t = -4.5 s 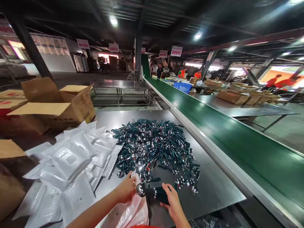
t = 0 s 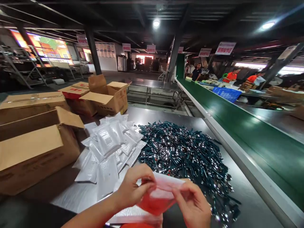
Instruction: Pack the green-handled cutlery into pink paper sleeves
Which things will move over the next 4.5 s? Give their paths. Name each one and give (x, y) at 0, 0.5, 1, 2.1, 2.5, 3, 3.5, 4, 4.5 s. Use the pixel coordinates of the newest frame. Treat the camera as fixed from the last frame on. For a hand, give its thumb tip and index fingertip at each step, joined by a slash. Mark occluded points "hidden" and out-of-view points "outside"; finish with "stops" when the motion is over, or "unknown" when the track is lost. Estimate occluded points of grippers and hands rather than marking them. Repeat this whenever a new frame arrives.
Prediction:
white-pink padded sleeve: (158, 194) (155, 184) (109, 150) (107, 138) stops
white-pink padded sleeve: (133, 214) (133, 214) (133, 214) (133, 214) (133, 214) (133, 214) (133, 214) (146, 186) (140, 198)
bunch of green-handled spoons: hidden hidden hidden hidden hidden (176, 159) (179, 167) (181, 165) (158, 185)
left hand: (154, 183)/(153, 184) (142, 167)/(138, 180) (117, 149)/(113, 143) (141, 205)/(138, 192) unknown

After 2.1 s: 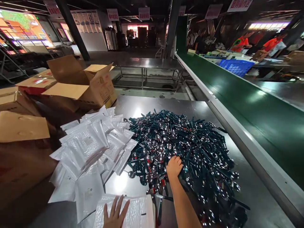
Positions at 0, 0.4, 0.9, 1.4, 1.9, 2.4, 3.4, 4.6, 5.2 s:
white-pink padded sleeve: (127, 213) (127, 213) (127, 213) (127, 213) (131, 207) outside stops
bunch of green-handled spoons: hidden hidden (173, 156) (176, 170) (177, 182) (140, 227) outside (135, 225) outside
right hand: (172, 162)/(174, 157) (171, 162)/(173, 159) (171, 161)/(172, 158) (177, 170)/(178, 172) (171, 183)/(174, 186) outside outside outside outside/(150, 210)

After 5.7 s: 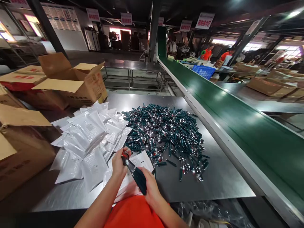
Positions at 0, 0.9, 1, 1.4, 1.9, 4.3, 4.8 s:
bunch of green-handled spoons: (135, 172) (147, 174) (148, 174) (125, 161) (128, 161) (145, 164) (149, 169)
left hand: (123, 148)/(125, 149) (142, 168)/(143, 170) unknown

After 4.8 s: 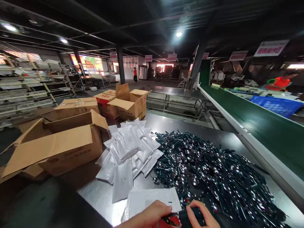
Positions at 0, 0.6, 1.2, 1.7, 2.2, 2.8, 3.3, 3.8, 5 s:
white-pink padded sleeve: (150, 202) (150, 202) (150, 202) (150, 202) (150, 202) (150, 202) (150, 202) (150, 202) (154, 226)
bunch of green-handled spoons: (181, 218) (174, 201) (164, 203) (167, 206) (167, 207) (167, 210) (167, 212) (172, 220) outside
left hand: (171, 204)/(172, 218) (165, 191)/(167, 209) (159, 192)/(158, 208) (162, 195)/(161, 208) (163, 197)/(162, 209) (162, 197)/(162, 212) (162, 196)/(161, 212) unknown
right hand: (188, 207)/(188, 208) (190, 201)/(189, 188) (181, 209)/(182, 213) (181, 206)/(180, 208) (182, 205)/(180, 205) (177, 208)/(176, 210) (178, 212)/(174, 208) (178, 211)/(176, 198) outside

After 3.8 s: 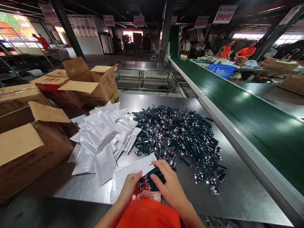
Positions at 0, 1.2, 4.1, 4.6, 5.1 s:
white-pink padded sleeve: (131, 174) (142, 184) hidden (145, 170) (160, 185)
bunch of green-handled spoons: (149, 181) (172, 179) hidden hidden hidden
right hand: (153, 173)/(152, 163) (178, 176)/(177, 178) unknown

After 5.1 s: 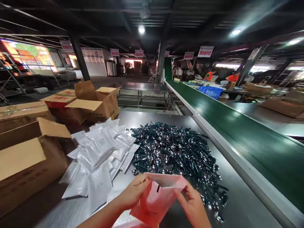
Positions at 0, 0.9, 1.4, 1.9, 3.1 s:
white-pink padded sleeve: (157, 199) (155, 191) (150, 186) (100, 144) (103, 152)
left hand: (150, 177)/(155, 186) (144, 185)/(145, 185) (139, 165)/(145, 173) (103, 147)/(95, 140) (102, 162)/(102, 153)
right hand: (177, 188)/(173, 180) (170, 195)/(174, 199) (179, 172)/(180, 168) (174, 189)/(174, 190) (183, 165)/(185, 163)

